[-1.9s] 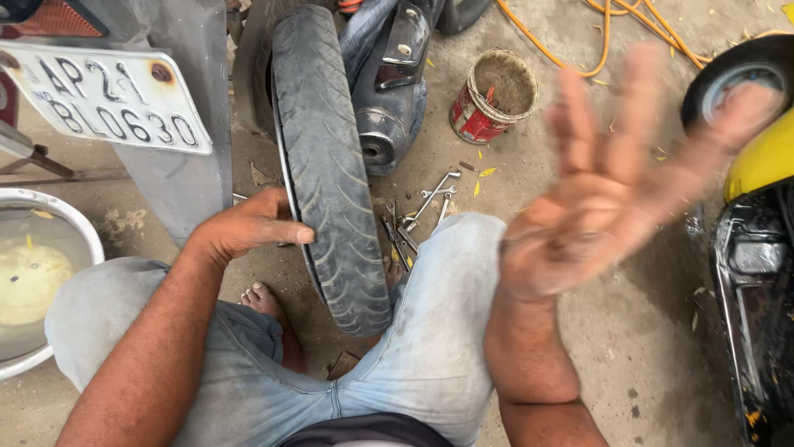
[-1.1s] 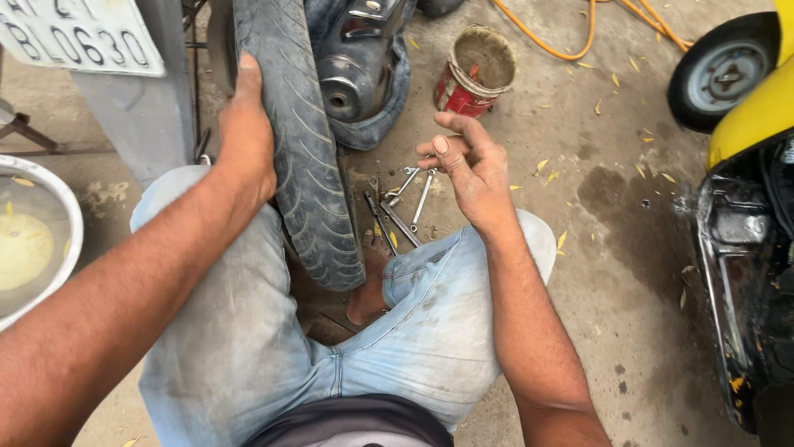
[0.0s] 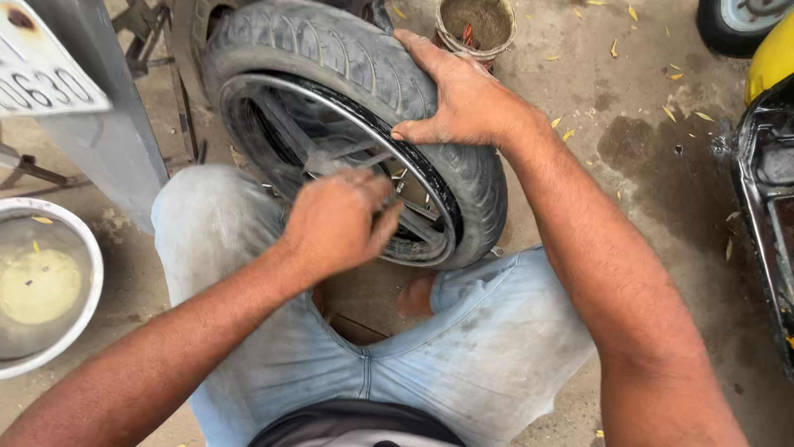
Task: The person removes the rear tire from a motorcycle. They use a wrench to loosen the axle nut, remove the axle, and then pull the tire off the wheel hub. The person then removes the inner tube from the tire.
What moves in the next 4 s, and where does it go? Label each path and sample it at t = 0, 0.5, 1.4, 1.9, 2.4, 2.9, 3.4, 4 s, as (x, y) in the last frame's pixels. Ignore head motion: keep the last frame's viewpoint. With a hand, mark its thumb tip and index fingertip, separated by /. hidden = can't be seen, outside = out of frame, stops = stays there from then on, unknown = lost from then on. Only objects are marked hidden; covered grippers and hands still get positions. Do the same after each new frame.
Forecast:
motorcycle wheel with tire: (354, 143) (361, 124) (435, 135) (501, 131) (578, 134) (572, 130) (575, 138) (577, 123)
dusty grey inner tube: outside outside outside outside outside (350, 47) outside outside
left hand: (391, 203)/(376, 187) outside/(254, 2) (439, 25)/(412, 14) (522, 118)/(508, 49) outside (285, 34)/(267, 41) (351, 54)/(344, 79) (418, 88)/(397, 99)
right hand: (400, 136)/(402, 28) (391, 84)/(424, 10) (475, 19)/(484, 14) (591, 45)/(611, 39) (629, 59)/(651, 59) (629, 72)/(644, 69) (646, 84)/(656, 81) (622, 75)/(639, 68)

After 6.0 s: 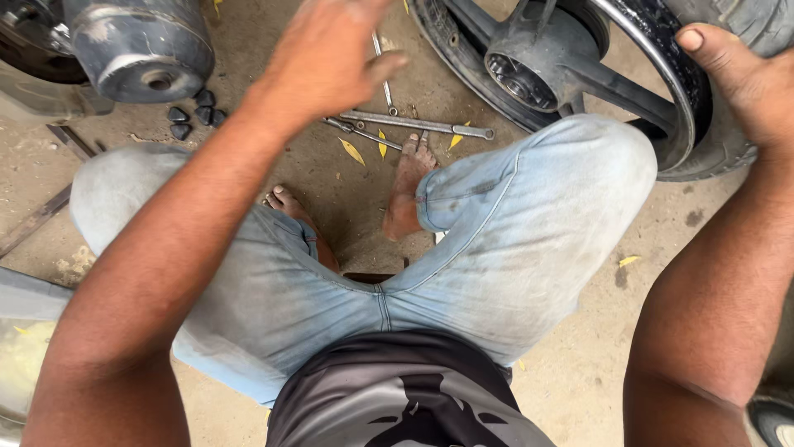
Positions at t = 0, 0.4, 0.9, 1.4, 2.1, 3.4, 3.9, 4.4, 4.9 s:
motorcycle wheel with tire: (571, 56) (582, 61) (599, 9) (601, 7) (609, 0) (605, 9) outside outside outside
long steel ring spanner: (416, 123) (416, 123) (416, 123) (368, 138) (341, 125) (251, 99) (252, 81) stops
T-handle socket wrench: (370, 135) (370, 135) (370, 135) (364, 146) (355, 137) (334, 149) (334, 149) (334, 149) hidden
left hand: (389, 73)/(387, 14) (396, 78)/(391, 38) (354, 103)/(353, 64) (354, 111)/(355, 71) (350, 108)/(351, 69) (360, 137)/(359, 101) (374, 130)/(372, 93) outside outside
right hand: (699, 46)/(724, 48) (731, 71)/outside outside outside outside outside outside outside outside

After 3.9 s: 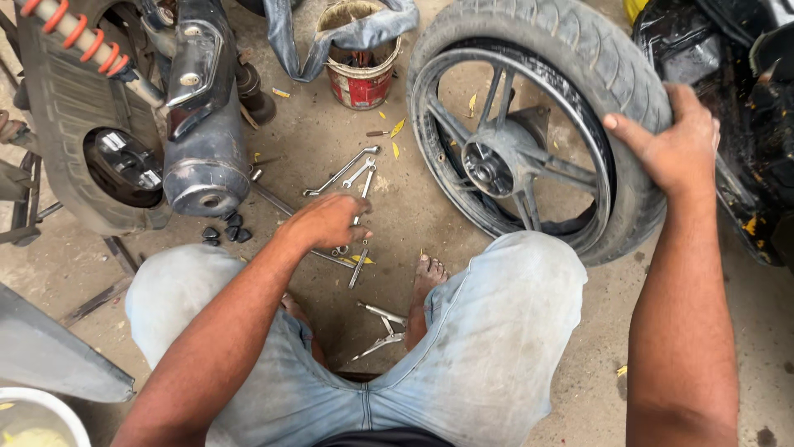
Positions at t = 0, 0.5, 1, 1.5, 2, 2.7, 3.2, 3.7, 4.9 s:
motorcycle wheel with tire: (533, 137) (521, 131) (493, 116) (508, 133) (519, 144) (508, 151) (520, 165) (512, 167) (466, 106)
left hand: (369, 238)/(369, 210) (475, 121)/(467, 97) (470, 83)/(460, 108) (495, 120)/(499, 119) (506, 166)/(512, 152) (496, 135)/(494, 129) (514, 167)/(521, 148) (496, 165)/(508, 153) (436, 89)/(460, 106)
right hand: (606, 125)/(659, 93) (550, 57)/(597, 44) (553, 98)/(502, 96) (541, 131)/(503, 131) (540, 148)/(507, 145) (535, 144)/(507, 138) (556, 157)/(530, 148) (530, 161)/(511, 152) (473, 186)/(469, 179)

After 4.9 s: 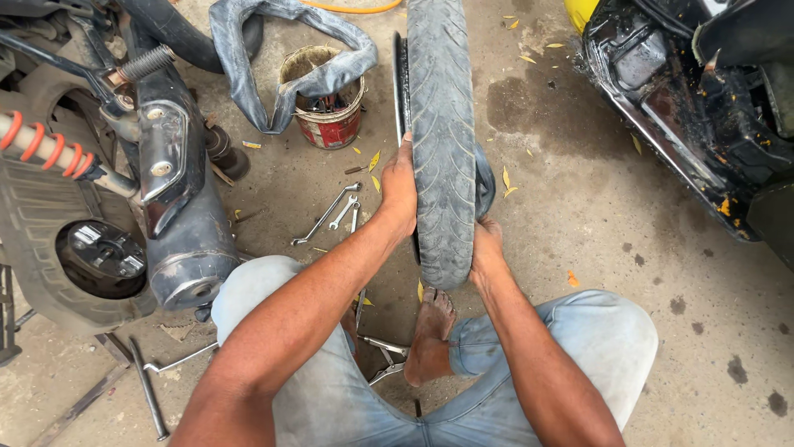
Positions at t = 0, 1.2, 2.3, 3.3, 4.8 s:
motorcycle wheel with tire: (438, 143) (440, 156) (452, 159) (466, 158) (452, 164)
black inner tube: (484, 180) (486, 184) (518, 183) hidden hidden
left hand: (407, 133)/(432, 143) (408, 127)/(429, 151) (426, 108)/(434, 124) (453, 135)/(453, 164) (427, 127)/(451, 146)
right hand: (457, 215)/(452, 207) (475, 204)/(444, 198) (531, 183)/(508, 178) (473, 201)/(448, 197) (462, 202)/(442, 202)

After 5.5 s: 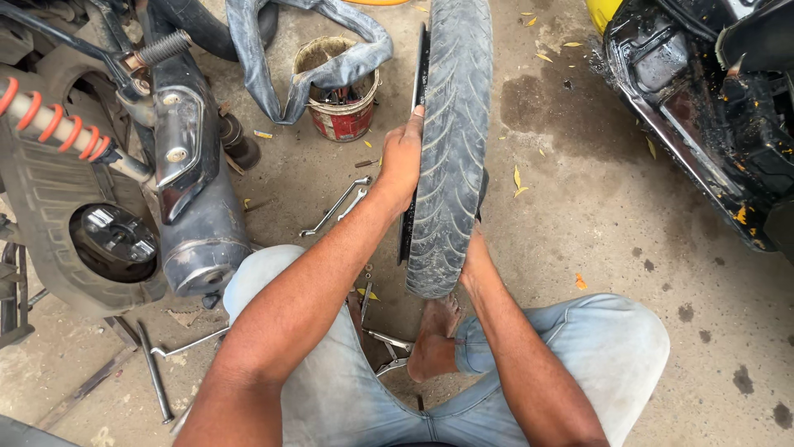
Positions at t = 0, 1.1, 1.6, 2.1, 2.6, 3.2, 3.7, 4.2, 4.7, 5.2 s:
motorcycle wheel with tire: (447, 149) (463, 151) (458, 174) (465, 172) (456, 162) (467, 176) (468, 199) (403, 202) (458, 175) (432, 168)
black inner tube: (483, 186) hidden hidden (525, 203) (524, 221) (517, 201) (541, 204) (517, 242) (512, 235) (502, 244)
left hand: (420, 109)/(441, 133) (437, 131)/(437, 143) (432, 119)/(434, 154) (438, 118)/(443, 141) (430, 137)/(432, 148) (446, 145)/(453, 146) (444, 137)/(443, 131) (384, 121)/(398, 116) (436, 138)/(436, 130) (407, 128)/(413, 117)
right hand: (452, 207)/(434, 203) (476, 197)/(448, 196) (465, 218)/(443, 220) (481, 209)/(463, 214) (485, 208)/(450, 207) (482, 209)/(449, 207) (508, 210)/(475, 207) (427, 230)/(412, 240) (470, 243)/(472, 266) (452, 233)/(433, 233)

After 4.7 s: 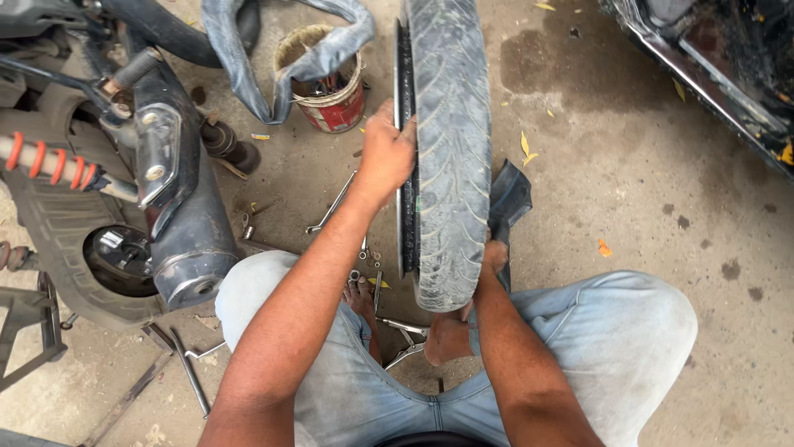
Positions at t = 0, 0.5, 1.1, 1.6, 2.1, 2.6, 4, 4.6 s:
motorcycle wheel with tire: (444, 151) (416, 148) (403, 151) (429, 149) (434, 160) (400, 174) (465, 114) (446, 90)
black inner tube: (507, 209) (470, 229) (435, 205) (450, 176) (558, 167) (541, 204) (405, 214) (405, 214)
round black hub part: (459, 195) (459, 195) (459, 195) (459, 195) (459, 195) (459, 195) hidden (328, 242)
left hand: (415, 116)/(415, 107) (383, 110)/(389, 97) (366, 72)/(370, 57) (396, 108)/(389, 66) (410, 122)/(405, 79) (370, 98)/(382, 58) (580, 142)/(529, 32) (542, 110)/(486, 21)
right hand: (479, 219)/(485, 243) (455, 212)/(437, 214) (418, 231)/(415, 225) (440, 194)/(444, 198) (658, 156)/(682, 169) (511, 196)/(537, 201) (459, 246)/(474, 240) (356, 264)/(363, 254)

